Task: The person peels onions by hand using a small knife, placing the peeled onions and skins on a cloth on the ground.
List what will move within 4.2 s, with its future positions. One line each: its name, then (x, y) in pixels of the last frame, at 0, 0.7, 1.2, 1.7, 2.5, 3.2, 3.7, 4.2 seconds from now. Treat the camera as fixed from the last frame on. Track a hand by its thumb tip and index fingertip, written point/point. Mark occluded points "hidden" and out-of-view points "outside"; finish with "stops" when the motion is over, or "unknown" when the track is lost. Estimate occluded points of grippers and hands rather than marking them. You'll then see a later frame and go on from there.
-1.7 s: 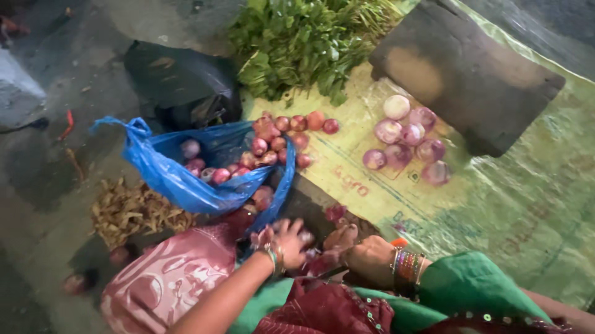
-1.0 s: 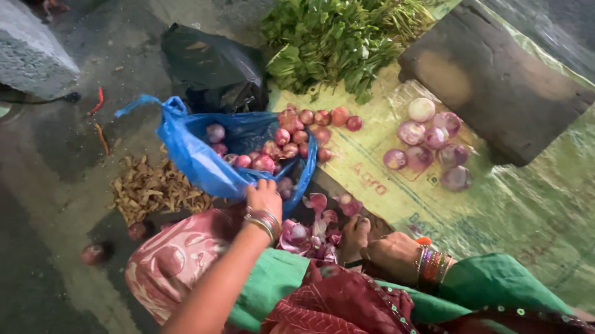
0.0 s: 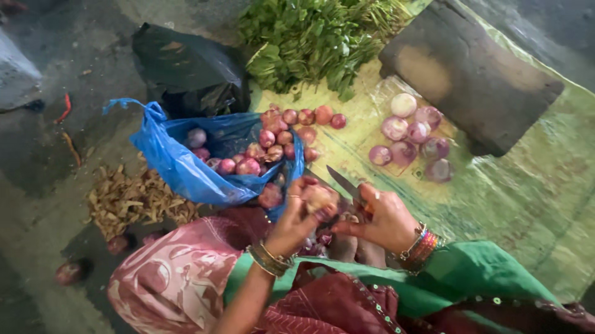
small knife with orange handle: (351, 189) (338, 186) (356, 182) (349, 226) (359, 179) (358, 222) (360, 177) (336, 241)
small pale red onion: (321, 199) (341, 202) (350, 182) (323, 173) (342, 186) (337, 182) (344, 186) (330, 178)
left hand: (325, 210)/(316, 183) (350, 211)/(347, 187) (356, 186)/(352, 163) (310, 178)/(318, 155) (332, 197)/(339, 168) (322, 189)/(333, 171) (342, 201)/(338, 167) (323, 185)/(324, 163)
right hand: (338, 233)/(367, 207) (347, 227)/(363, 204) (359, 200)/(358, 200) (337, 243)/(350, 224) (353, 198)/(368, 198) (341, 236)/(350, 223) (353, 192)/(365, 195) (336, 254)/(351, 237)

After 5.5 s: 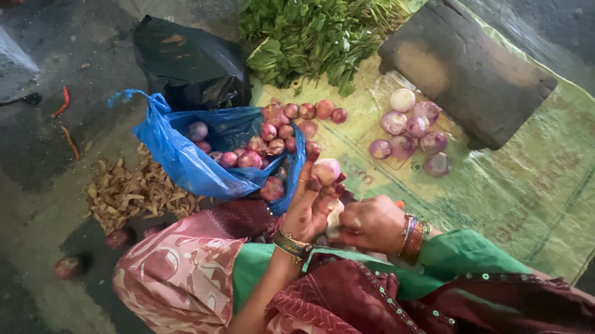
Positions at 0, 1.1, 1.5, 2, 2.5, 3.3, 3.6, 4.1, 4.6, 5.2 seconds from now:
small knife with orange handle: (340, 232) (345, 200) (352, 178) (346, 184) (344, 185) (368, 227) (369, 238) (356, 244) (347, 243) (344, 243)
small pale red onion: (325, 172) (328, 177) (335, 188) (337, 196) (339, 184) (332, 148) (365, 125) (371, 127) stops
blue plastic bag: (214, 154) (214, 154) (214, 154) (214, 154) (214, 154) (214, 154) (214, 154) (214, 154) (224, 163) (225, 164)
left hand: (315, 181)/(316, 158) (324, 194)/(319, 157) (343, 195)/(333, 170) (355, 200)/(342, 193) (356, 186)/(337, 167) (344, 152)/(328, 143) (377, 133)/(361, 118) (279, 129)/(260, 115) (198, 157)/(193, 154) (224, 164)/(211, 150)
right hand: (338, 239)/(346, 227) (342, 223)/(363, 209) (345, 212)/(367, 195) (349, 219)/(364, 197) (354, 205)/(349, 197) (352, 240)/(371, 236) (355, 242)/(376, 242) (360, 247)/(376, 242) (352, 250)/(349, 239) (350, 249)/(344, 230)

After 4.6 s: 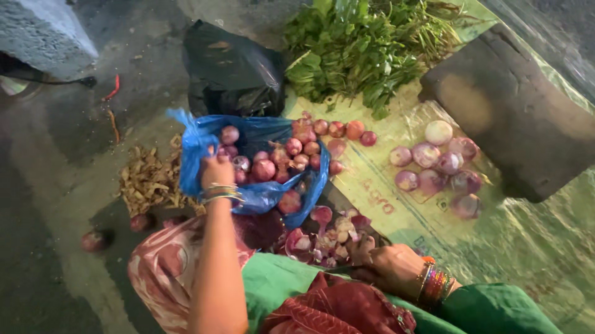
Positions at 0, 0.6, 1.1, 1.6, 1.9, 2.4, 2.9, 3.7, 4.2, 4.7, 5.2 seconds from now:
small knife with orange handle: (353, 268) (351, 267) (349, 263) (371, 191) (366, 192) (361, 206) (356, 205) (350, 244) (370, 203) (374, 195) (367, 251)
pink-red onion: hidden hidden hidden (277, 141) (318, 186) (351, 216) (352, 201) (342, 190) (360, 205) (359, 201) (353, 200)
left hand: (224, 155)/(220, 151) (247, 165)/(237, 150) (287, 160)/(283, 141) (288, 139)/(280, 128) (325, 202)/(320, 168) (362, 229)/(356, 207) (367, 213)/(345, 191) (327, 205)/(328, 176) (352, 220)/(350, 189) (353, 221)/(353, 183) (339, 203)/(349, 184)
right hand: (358, 276)/(356, 264) (355, 275)/(354, 253) (350, 272)/(346, 245) (378, 209)/(377, 205) (375, 209)/(371, 201) (355, 241)/(380, 220) (369, 228)/(375, 217) (349, 275)/(358, 250) (370, 218)/(370, 218) (368, 216)/(386, 217) (347, 271)/(362, 256)

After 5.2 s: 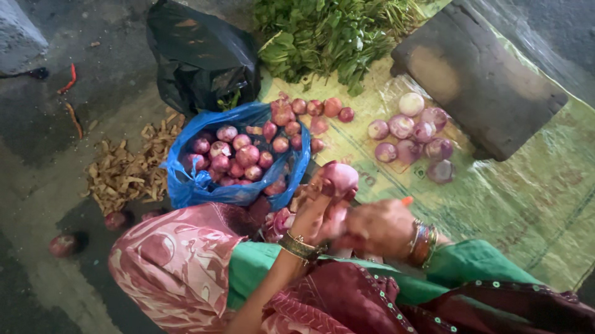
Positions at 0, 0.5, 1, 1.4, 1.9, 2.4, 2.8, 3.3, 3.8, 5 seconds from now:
small knife with orange handle: (358, 225) (363, 169) (361, 171) (354, 227) (361, 171) (355, 215) (358, 178) (335, 240) (359, 170) (348, 207)
left hand: (327, 182)/(334, 163) (340, 191)/(342, 162) (342, 194)/(339, 161) (326, 178)/(332, 157) (340, 196)/(332, 160) (330, 188)/(328, 168) (333, 186)/(329, 158) (328, 182)/(327, 157) (340, 201)/(337, 164) (338, 198)/(331, 182)
right hand: (340, 247)/(353, 231) (360, 187)/(365, 187) (358, 188)/(378, 191) (338, 239)/(355, 231) (353, 193)/(371, 192) (342, 223)/(361, 219) (352, 196)/(370, 195) (335, 255)/(348, 241) (354, 192)/(370, 190) (349, 214)/(368, 209)

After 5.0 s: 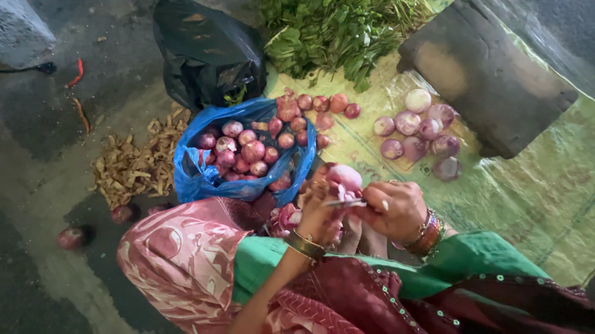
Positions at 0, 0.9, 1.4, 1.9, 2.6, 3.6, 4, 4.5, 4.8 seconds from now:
small knife with orange handle: (351, 203) (362, 168) (369, 180) (362, 166) (349, 201) (351, 187) (360, 194) (346, 178) (364, 164)
pink-red onion: (343, 179) (352, 176) (350, 177) (356, 177) (332, 175) (347, 200) (347, 196) (346, 179) (365, 182)
left hand: (341, 195)/(334, 179) (347, 193)/(345, 162) (350, 193)/(343, 162) (355, 195)/(346, 169) (330, 181)/(330, 156) (358, 203)/(348, 197) (361, 198)/(348, 188) (363, 174)/(343, 162) (362, 189)/(358, 166)
right hand: (353, 211)/(371, 206) (358, 190)/(379, 192) (360, 191)/(374, 191) (371, 180)/(372, 182) (360, 202)/(364, 203) (347, 224)/(371, 204) (351, 220)/(369, 199) (359, 206)/(357, 192) (376, 173)/(375, 195)

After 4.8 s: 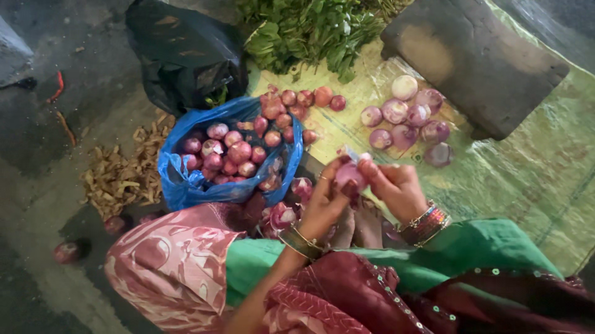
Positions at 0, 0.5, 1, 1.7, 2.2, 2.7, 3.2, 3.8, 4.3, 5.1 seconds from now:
small knife with orange handle: (353, 158) (365, 206) hidden hidden hidden (334, 223) (360, 181) (366, 181) (353, 192) (353, 193)
pink-red onion: (351, 177) (321, 115) (391, 80) (388, 87) stops
left hand: (351, 184)/(346, 161) (329, 115)/(313, 102) (389, 90)/(387, 71) (414, 126)/(416, 118) (412, 123)/(415, 117) (357, 160)/(358, 150) (318, 176)/(316, 163) (186, 146)/(181, 134) (225, 168)/(195, 132) (202, 159)/(184, 152)
right hand: (365, 166)/(367, 188) (354, 211)/(376, 217) (352, 225)/(368, 234) (351, 237)/(347, 224) (344, 235)/(337, 215) (344, 235)/(356, 227) (362, 198)/(379, 201) (363, 195)/(377, 199) (356, 208)/(370, 207) (356, 209)/(370, 208)

